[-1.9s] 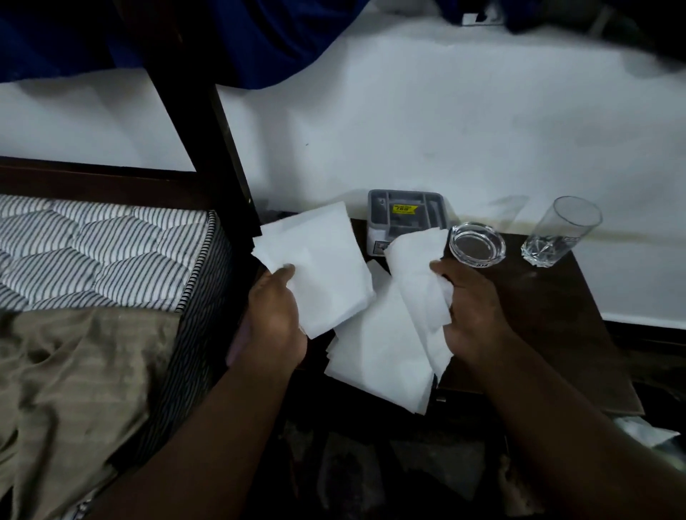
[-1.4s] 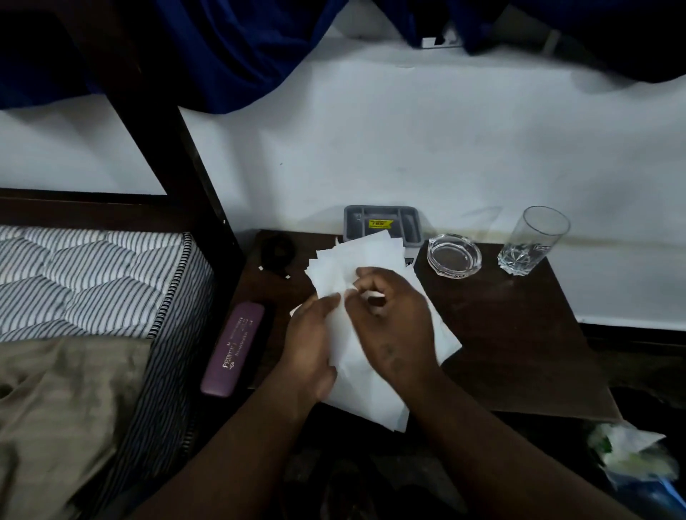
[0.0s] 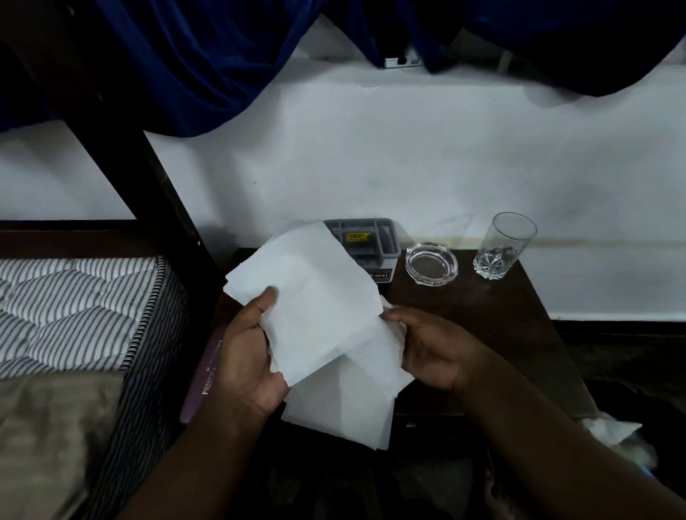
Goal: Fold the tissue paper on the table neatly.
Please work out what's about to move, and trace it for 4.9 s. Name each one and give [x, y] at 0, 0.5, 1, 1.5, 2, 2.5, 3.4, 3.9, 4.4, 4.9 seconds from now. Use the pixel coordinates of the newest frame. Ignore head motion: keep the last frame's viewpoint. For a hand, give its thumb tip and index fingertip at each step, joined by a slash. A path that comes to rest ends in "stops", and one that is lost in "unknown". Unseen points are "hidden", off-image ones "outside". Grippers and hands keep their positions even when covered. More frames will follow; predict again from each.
stack of white tissues: [308, 300] [306, 308] [315, 310] [329, 321] [346, 316] [313, 300] [279, 296] [272, 299] [321, 337] [325, 319]
white tissue sheet: [377, 345] [433, 260] [350, 306] [340, 292] [348, 312] [310, 297] hidden hidden hidden hidden
white tissue sheet: hidden [389, 351] [389, 351] [389, 351] [389, 351] [389, 351] [359, 337] [383, 276] [351, 282] [337, 309]
left hand: [281, 289]/[301, 276] [285, 296]/[301, 288] [280, 283]/[340, 275] [331, 310]/[331, 287] [326, 314]/[333, 294] [298, 318]/[287, 288] [265, 312]/[249, 287] [262, 315]/[250, 293] [317, 323]/[314, 297] [280, 286]/[312, 283]
right hand: [377, 318]/[360, 310] [470, 252]/[473, 247] [378, 287]/[384, 292] [370, 293]/[385, 294] [388, 272]/[361, 285] [380, 281]/[379, 280] [360, 345]/[362, 319] [420, 287]/[427, 281] [388, 293]/[386, 286] [384, 305]/[378, 297]

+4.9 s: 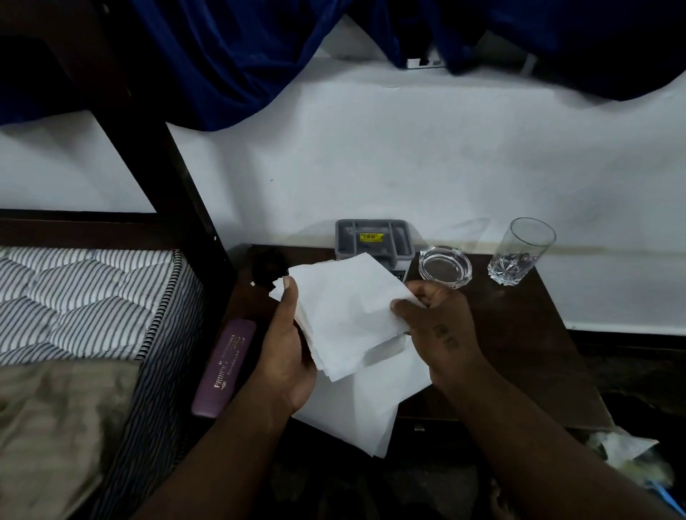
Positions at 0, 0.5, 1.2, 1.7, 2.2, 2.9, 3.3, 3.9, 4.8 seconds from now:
stack of white tissues: [338, 318] [307, 300] [295, 297] [318, 307] [346, 328] [344, 322] [318, 311] [302, 307] [335, 318]
white tissue sheet: [352, 309] [311, 297] [297, 294] [320, 304] hidden hidden hidden hidden hidden
white tissue sheet: [386, 377] [386, 377] [376, 349] [429, 289] [401, 274] [348, 310] [323, 314] [306, 311] hidden
small pile of white tissues: [348, 410] [348, 410] [348, 410] [348, 410] [348, 410] [348, 410] [348, 410] [351, 399] [435, 253]
left hand: [295, 284]/[325, 282] [295, 309]/[287, 282] [285, 308]/[278, 281] [302, 311]/[297, 286] [331, 321]/[331, 295] [324, 296]/[329, 284] [301, 311]/[297, 284] [284, 307]/[274, 280] [316, 313]/[313, 290]
right hand: [398, 307]/[391, 298] [407, 333]/[423, 316] [403, 339]/[413, 311] [456, 277]/[459, 263] [408, 282]/[407, 269] [382, 303]/[383, 288] [403, 317]/[401, 312] [376, 375]/[385, 344] [438, 261]/[454, 247]

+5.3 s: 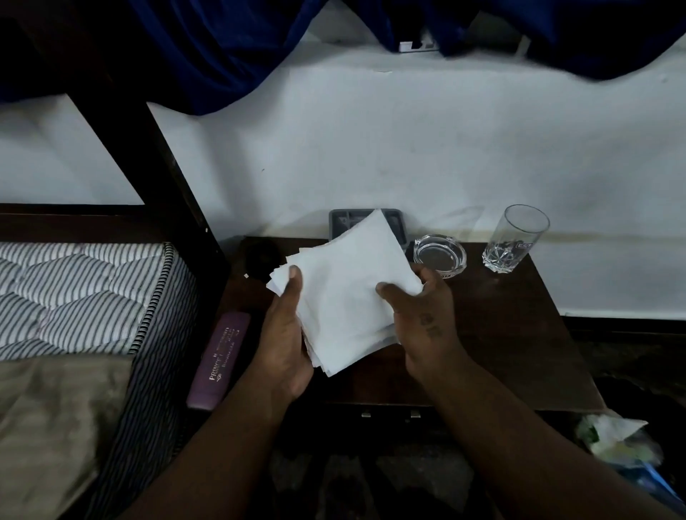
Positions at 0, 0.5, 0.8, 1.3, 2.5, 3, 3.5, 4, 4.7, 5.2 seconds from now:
stack of white tissues: [341, 306] [346, 300] [368, 316] [363, 337] [384, 307] [404, 272] [436, 202] [415, 187] [409, 202] [400, 205]
small pile of white tissues: [354, 289] [347, 295] [373, 312] hidden hidden hidden hidden hidden hidden hidden
left hand: [298, 270]/[323, 271] [329, 301]/[326, 271] [344, 314]/[347, 290] [339, 322]/[343, 304] [379, 324]/[368, 314] [376, 307]/[375, 286] [416, 295]/[399, 247] [413, 278]/[393, 239] [407, 278]/[392, 244] [403, 281]/[387, 246]
right hand: [378, 286]/[389, 272] [414, 253]/[406, 261] [423, 251]/[377, 285] [389, 322]/[384, 315] [380, 307]/[371, 291] [376, 275]/[383, 286] [425, 215]/[437, 217] [407, 201]/[416, 205] [395, 222]/[416, 205] [390, 229]/[410, 216]

